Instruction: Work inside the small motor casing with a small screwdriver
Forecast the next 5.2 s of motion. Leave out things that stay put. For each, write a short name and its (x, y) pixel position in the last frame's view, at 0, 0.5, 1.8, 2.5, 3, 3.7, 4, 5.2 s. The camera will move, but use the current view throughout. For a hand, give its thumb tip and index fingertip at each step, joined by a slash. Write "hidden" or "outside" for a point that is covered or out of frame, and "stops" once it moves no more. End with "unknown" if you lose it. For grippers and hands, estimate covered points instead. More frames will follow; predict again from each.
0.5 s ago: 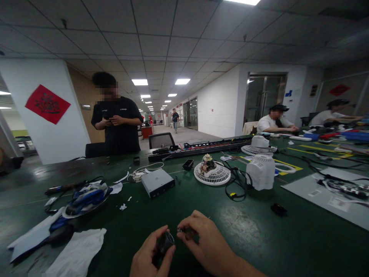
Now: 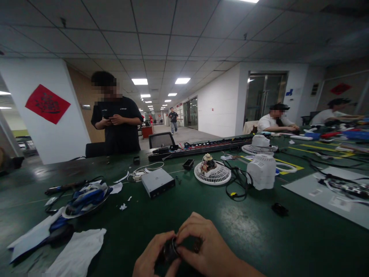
small black cylindrical motor casing: (168, 247) (172, 252) (173, 254) (175, 256) (172, 254) (167, 243) (171, 250) (167, 247)
small screwdriver with amber handle: (197, 244) (198, 238) (199, 248) (198, 251) (202, 254) (206, 222) (193, 232) (193, 241)
small round metal motor insert: hidden hidden hidden hidden hidden (170, 240) (174, 247) hidden
right hand: (180, 250)/(177, 248) (177, 257)/(181, 248) (181, 252)/(182, 256) (186, 256)/(185, 261) (184, 254)/(178, 262) (217, 205)/(207, 215) (200, 212)/(195, 226) (195, 241)/(190, 251)

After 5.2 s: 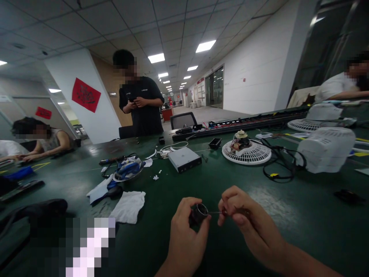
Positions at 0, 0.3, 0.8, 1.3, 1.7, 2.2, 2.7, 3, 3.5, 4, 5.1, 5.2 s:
small black cylindrical motor casing: (199, 212) (203, 214) (206, 215) (206, 214) (207, 215) (206, 217) (204, 219) (201, 215) (188, 201) (189, 203) (204, 222) (203, 220)
small screwdriver with amber handle: (232, 212) (227, 206) (228, 203) (233, 208) (234, 207) (233, 212) (227, 210) (224, 200) (228, 204) (240, 199) (232, 213) (232, 213)
left hand: (204, 217)/(203, 205) (206, 220)/(210, 208) (209, 222)/(213, 205) (207, 219)/(211, 204) (209, 221)/(211, 205) (210, 223)/(211, 203) (205, 222)/(207, 202) (193, 217)/(203, 205) (190, 203)/(185, 188) (192, 202)/(189, 190) (211, 225)/(205, 200) (209, 224)/(204, 200)
right hand: (235, 212)/(227, 220) (234, 201)/(226, 212) (240, 196)/(231, 205) (244, 200)/(234, 210) (248, 205)/(236, 214) (248, 208)/(234, 216) (237, 202)/(228, 213) (221, 195)/(220, 206) (215, 202)/(216, 208) (211, 214)/(209, 211) (211, 211)/(205, 212) (210, 214)/(204, 214)

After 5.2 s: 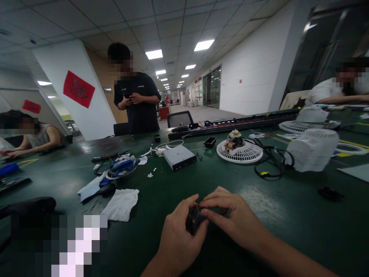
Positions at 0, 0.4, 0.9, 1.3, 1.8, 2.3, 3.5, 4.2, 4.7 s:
small screwdriver with amber handle: (223, 210) (226, 209) (223, 209) (224, 209) (225, 213) (224, 213) (223, 199) (225, 199) (224, 204)
left hand: (201, 220)/(197, 198) (203, 222)/(201, 201) (204, 222)/(200, 200) (202, 220)/(198, 200) (204, 224)/(209, 206) (207, 224)/(210, 207) (202, 219)/(204, 201) stops
right hand: (202, 211)/(196, 211) (201, 214)/(200, 215) (200, 213)/(201, 220) (202, 213)/(201, 216) (210, 216)/(208, 219) (208, 219)/(207, 221) (239, 184)/(228, 188) (245, 189)/(229, 192) (241, 201)/(226, 204)

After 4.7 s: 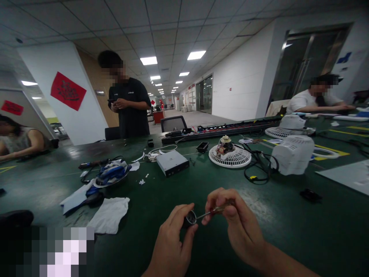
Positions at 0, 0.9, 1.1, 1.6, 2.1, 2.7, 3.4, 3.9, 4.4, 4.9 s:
small black cylindrical motor casing: (189, 219) (186, 217) (185, 220) (180, 217) (181, 214) (189, 222) (190, 218) stops
small screwdriver with amber handle: (214, 211) (211, 208) (210, 213) (215, 198) (211, 213) (213, 211) (215, 207) (214, 219) (212, 220) (209, 218)
small round metal motor insert: (191, 218) (190, 215) (195, 218) (208, 224) (207, 222) (200, 215) hidden hidden hidden (193, 217)
left hand: (191, 224)/(196, 208) (189, 221)/(187, 200) (188, 224)/(189, 203) (182, 219)/(182, 203) (185, 214)/(183, 199) (191, 227)/(193, 207) (194, 226)/(189, 202) (199, 228)/(190, 203) (197, 228)/(190, 206) (194, 228)/(189, 206)
right hand: (230, 207)/(217, 210) (214, 205)/(205, 208) (206, 215)/(198, 219) (206, 196)/(204, 202) (207, 224)/(208, 220) (204, 219)/(197, 217) (197, 215)/(193, 211) (195, 225)/(192, 225) (194, 222)/(190, 227) (204, 214)/(198, 218)

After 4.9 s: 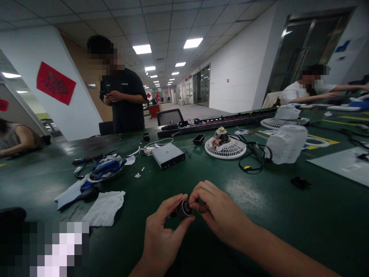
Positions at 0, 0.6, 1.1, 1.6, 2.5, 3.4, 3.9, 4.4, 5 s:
small black cylindrical motor casing: (184, 209) (184, 210) (174, 200) (177, 204) (182, 209) (183, 209) (182, 209) (180, 206) (181, 206)
small screwdriver with amber handle: (203, 208) (200, 211) (214, 185) (206, 192) (208, 197) (212, 202) (212, 208) (206, 205) (216, 204)
small round metal motor insert: (187, 207) (180, 203) (175, 199) (178, 204) (185, 208) (185, 209) (184, 209) (182, 206) (182, 206)
left hand: (189, 217)/(183, 197) (189, 217)/(188, 199) (179, 204)/(173, 190) (181, 208)/(175, 190) (185, 215)/(185, 199) (186, 214)/(183, 195) (186, 215)/(182, 194) (184, 210)/(178, 193) (184, 210)/(179, 193)
right hand: (198, 204)/(192, 208) (202, 210)/(193, 212) (208, 184)/(202, 189) (215, 184)/(204, 190) (213, 193)/(201, 200) (215, 201)/(204, 206) (215, 212)/(203, 212) (207, 209)/(195, 210) (225, 209)/(210, 206)

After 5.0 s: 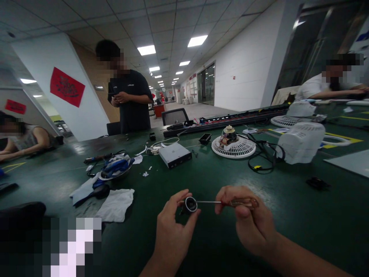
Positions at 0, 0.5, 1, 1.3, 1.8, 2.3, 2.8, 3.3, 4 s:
small black cylindrical motor casing: (190, 205) (191, 206) (185, 206) (184, 205) (183, 202) (181, 199) (190, 206) (192, 208) (199, 214)
small screwdriver with amber handle: (228, 203) (230, 206) (230, 193) (205, 202) (216, 207) (214, 206) (211, 199) (212, 203) (219, 198)
small round metal motor insert: (191, 205) (193, 205) (194, 208) (195, 210) (197, 212) (196, 217) (196, 202) (195, 206) hidden
left hand: (193, 209)/(187, 192) (194, 211)/(190, 193) (184, 210)/(188, 199) (179, 208)/(189, 201) (181, 208)/(192, 202) (184, 202)/(179, 189) (191, 210)/(193, 197) (193, 213)/(196, 197) (200, 218)/(205, 206)
right hand: (238, 208)/(222, 205) (238, 211)/(221, 207) (226, 192)/(219, 197) (204, 205)/(194, 200) (204, 217)/(195, 204) (202, 221)/(198, 216) (202, 206)/(196, 200) (201, 207)/(196, 208) (207, 214)/(205, 217)

